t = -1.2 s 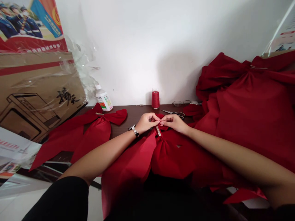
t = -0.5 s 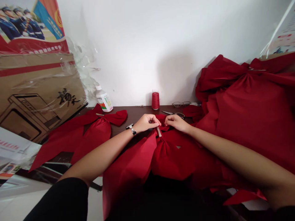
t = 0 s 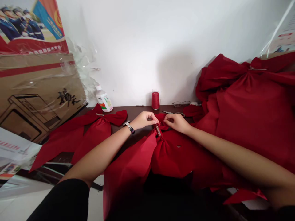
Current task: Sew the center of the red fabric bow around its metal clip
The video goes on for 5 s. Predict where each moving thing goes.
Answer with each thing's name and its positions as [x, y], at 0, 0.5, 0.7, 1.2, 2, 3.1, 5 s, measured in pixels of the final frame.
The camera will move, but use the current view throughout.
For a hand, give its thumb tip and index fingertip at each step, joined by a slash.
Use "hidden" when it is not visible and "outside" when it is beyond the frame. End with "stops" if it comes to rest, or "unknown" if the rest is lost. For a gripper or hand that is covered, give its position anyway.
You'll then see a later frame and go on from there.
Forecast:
black-handled scissors: [174, 113] [174, 113] [174, 113] [174, 113] [174, 115] [175, 121] hidden
left hand: [159, 123]/[155, 123] [163, 118]/[159, 119] [162, 119]/[159, 119] [161, 118]/[160, 115] [162, 121]/[159, 122] [159, 117]/[155, 119] [33, 92]/[68, 86]
right hand: [165, 121]/[165, 124] [162, 120]/[162, 122] [160, 124]/[160, 124] [159, 124]/[161, 125] [177, 115]/[178, 113] [178, 127]/[181, 122] [172, 114]/[165, 107]

